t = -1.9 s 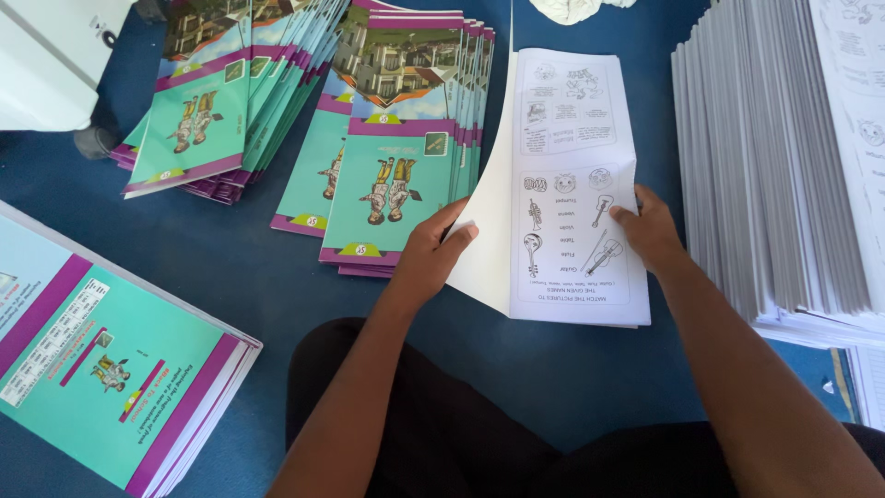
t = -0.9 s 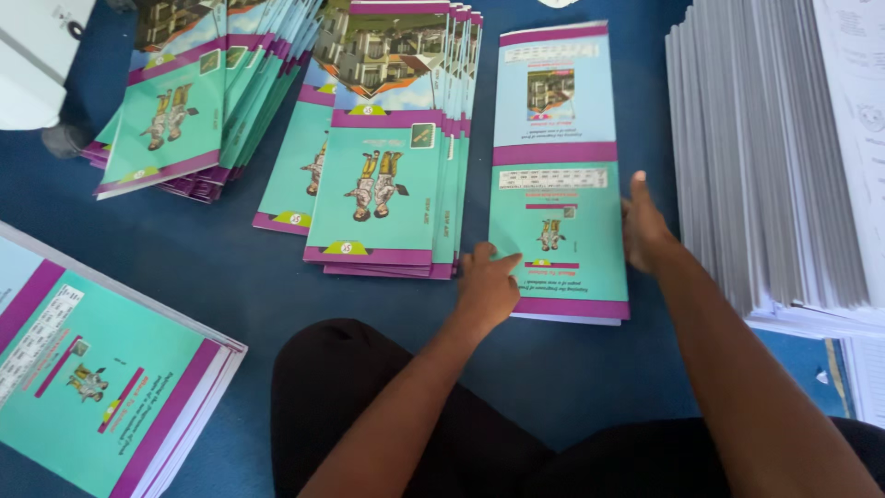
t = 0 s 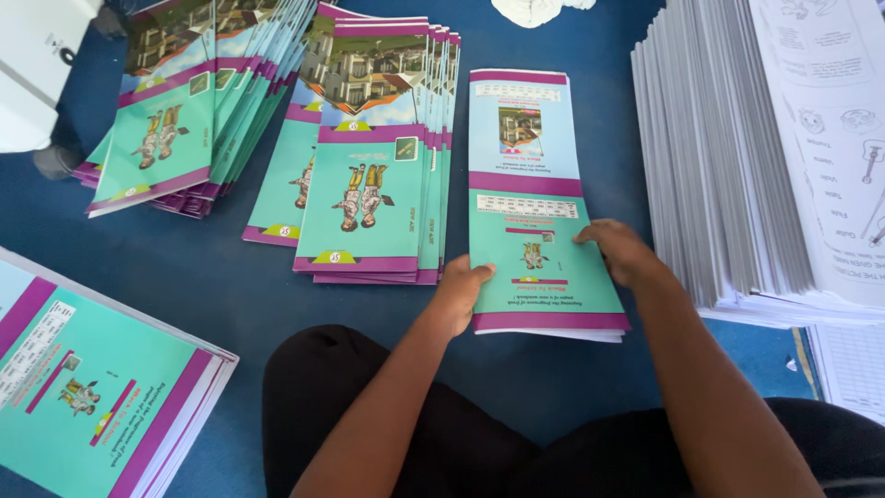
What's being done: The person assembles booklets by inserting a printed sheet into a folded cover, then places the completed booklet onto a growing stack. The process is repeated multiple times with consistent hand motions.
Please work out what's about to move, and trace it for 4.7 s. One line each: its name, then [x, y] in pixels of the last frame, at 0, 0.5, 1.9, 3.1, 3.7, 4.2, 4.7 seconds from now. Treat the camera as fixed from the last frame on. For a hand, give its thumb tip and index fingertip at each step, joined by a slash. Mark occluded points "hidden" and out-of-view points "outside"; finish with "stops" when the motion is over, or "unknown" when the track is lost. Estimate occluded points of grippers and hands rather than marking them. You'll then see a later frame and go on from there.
teal and purple booklet cover: [532, 198] [544, 194] [593, 124] [596, 125] [483, 79] [189, 106] outside
left hand: [492, 265]/[497, 263] [492, 272]/[495, 270] [514, 143]/[512, 118] [522, 166]/[524, 153] [438, 114]/[434, 97] [183, 101]/[169, 84] outside
right hand: [576, 235]/[574, 232] [575, 224]/[577, 203] [600, 165]/[630, 115] [594, 165]/[620, 122] [546, 189]/[547, 154] [392, 177]/[386, 141] [240, 256]/[213, 214]

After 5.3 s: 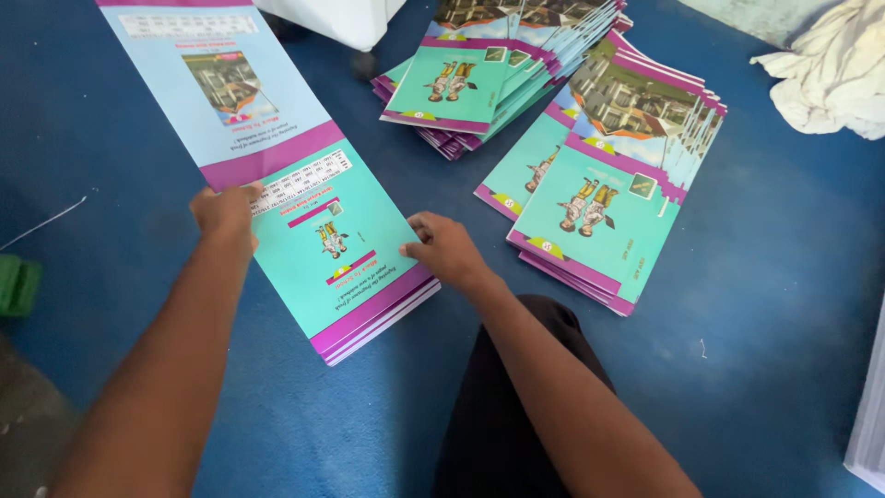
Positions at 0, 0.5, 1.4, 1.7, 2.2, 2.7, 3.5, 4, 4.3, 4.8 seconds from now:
teal and purple booklet cover: [272, 163] [287, 186] [295, 194] stops
teal and purple booklet cover: [613, 169] [613, 169] [613, 169] [613, 169] [613, 169] [613, 169] [613, 169] [608, 170] [615, 177] [680, 181]
left hand: [258, 186]/[243, 179] [271, 208]/[255, 207] [274, 217]/[245, 224] [275, 217]/[244, 224] [279, 195]/[231, 174] [433, 171]/[411, 136] [597, 272]/[571, 225] [586, 291]/[568, 240] [579, 285]/[580, 255] [614, 255]/[631, 229]
right hand: [403, 249]/[408, 230] [404, 256]/[408, 241] [404, 255]/[404, 234] [404, 256]/[405, 228] [430, 214]/[438, 190] [560, 213]/[568, 191] [667, 343]/[673, 325] [650, 349]/[666, 331] stops

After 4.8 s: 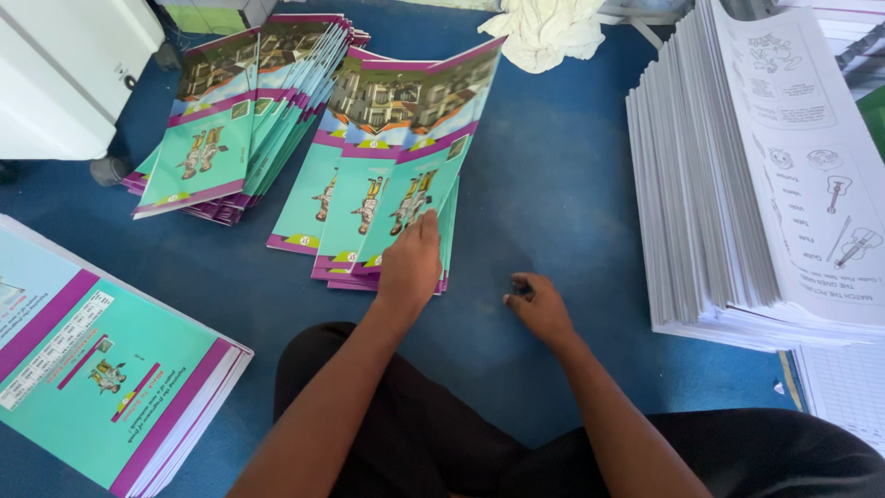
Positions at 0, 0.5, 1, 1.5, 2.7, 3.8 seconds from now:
teal and purple booklet cover: [429, 159] [507, 132] [518, 197] [526, 207] [513, 206] [480, 205]
left hand: [428, 240]/[428, 211] [461, 210]/[460, 178] [461, 245]/[465, 227] [479, 287]/[467, 286] [470, 277]/[475, 281] [379, 249]/[365, 243]
right hand: [509, 297]/[515, 278] [514, 282]/[512, 278] [547, 267]/[539, 272] [570, 275]/[573, 272] [477, 275]/[495, 261] [471, 305]/[499, 278]

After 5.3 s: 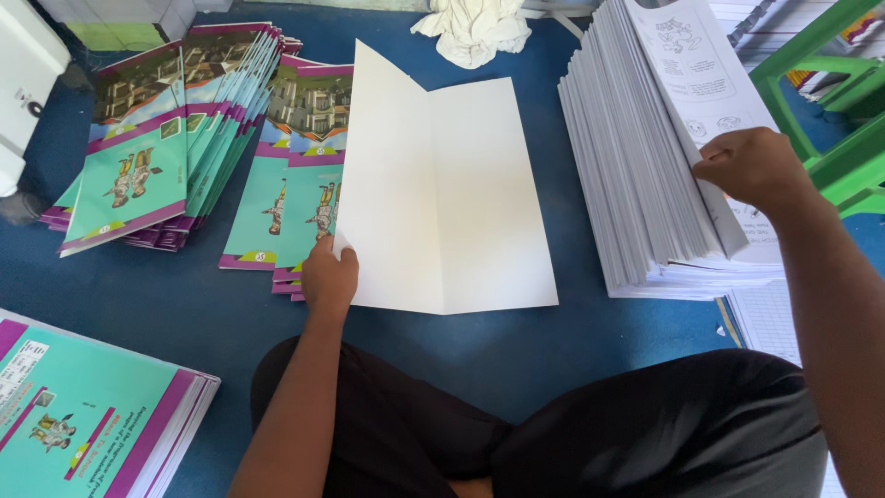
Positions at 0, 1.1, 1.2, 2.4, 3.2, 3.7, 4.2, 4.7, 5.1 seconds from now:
teal and purple booklet cover: [438, 196] [439, 196] [439, 196] [439, 196] [439, 195] [440, 195] [439, 195] [445, 212] [458, 169]
folded white printed sheets: [698, 118] [688, 146] [688, 147] [684, 145] [679, 148] [680, 144] [629, 135] [536, 176] [516, 201]
left hand: [348, 249]/[338, 244] [350, 248]/[344, 244] [350, 248]/[343, 243] [350, 247]/[343, 245] [350, 248]/[344, 243] [353, 245]/[348, 237] [373, 231]/[371, 216] [418, 228]/[411, 205] [482, 242]/[469, 221]
right hand: [700, 170]/[706, 156] [687, 180]/[728, 199] [686, 181]/[724, 200] [696, 182]/[738, 194] [692, 186]/[741, 199] [721, 172]/[721, 182] [675, 153]/[671, 143] [574, 199]/[573, 190] [543, 221]/[542, 207]

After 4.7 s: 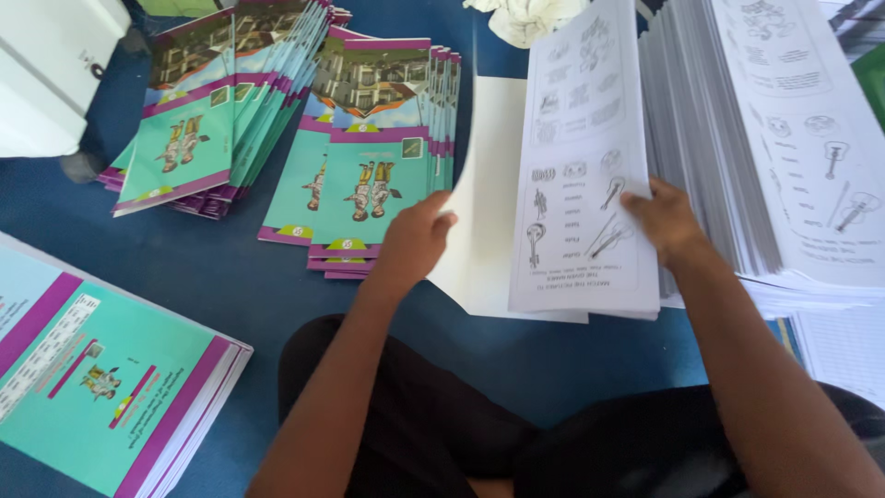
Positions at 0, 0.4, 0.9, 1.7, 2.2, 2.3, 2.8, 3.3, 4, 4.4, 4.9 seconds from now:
teal and purple booklet cover: [484, 201] [502, 157] [530, 183] [530, 184] [526, 188] [528, 191] [523, 199] [525, 207] [526, 148] [561, 127] [571, 128]
folded white printed sheets: [585, 169] [559, 194] [590, 218] hidden hidden hidden hidden hidden hidden hidden hidden
left hand: [455, 215]/[450, 190] [522, 236]/[509, 212] [482, 266]/[476, 256] [486, 272]/[486, 269] [481, 263]/[465, 256] [480, 261]/[475, 252] [483, 262]/[475, 247] [485, 272]/[476, 255] [473, 145]/[474, 138] [505, 138]/[506, 121] [514, 155]/[513, 135]
right hand: [624, 196]/[623, 187] [586, 217]/[587, 202] [570, 222]/[568, 204] [569, 225]/[566, 209] [567, 222]/[560, 222] [568, 224]/[563, 225] [563, 226]/[562, 219] [558, 236]/[557, 231] [563, 203]/[562, 178] [598, 173]/[606, 134] [594, 173]/[613, 126]

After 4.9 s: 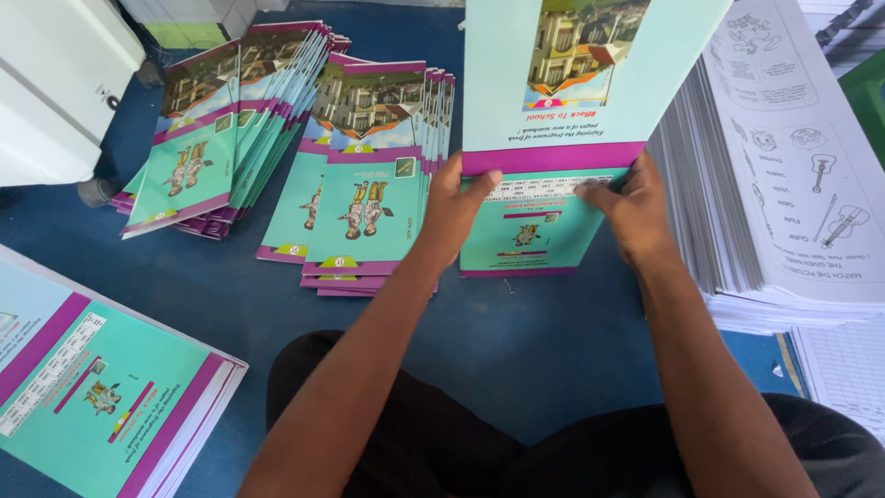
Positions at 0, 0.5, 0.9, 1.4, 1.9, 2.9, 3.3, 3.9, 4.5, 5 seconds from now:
teal and purple booklet cover: [556, 145] [555, 147] [554, 145] [550, 141] [442, 99] [36, 238] [46, 333] [81, 353] [89, 351] [93, 354]
left hand: [499, 173]/[499, 154] [501, 190]/[503, 177] [501, 188]/[500, 173] [497, 191]/[497, 185] [395, 130]/[394, 115] [30, 281]/outside [55, 368]/[38, 367] [86, 380]/[74, 381] [96, 378]/[50, 397] [102, 387]/[54, 415]
right hand: [580, 189]/[598, 143] [575, 193]/[593, 153] [572, 191]/[594, 152] [570, 192]/[584, 163] [518, 197]/[514, 175] [238, 260]/[218, 233] [223, 325]/[206, 310] [242, 340]/[236, 326] stops

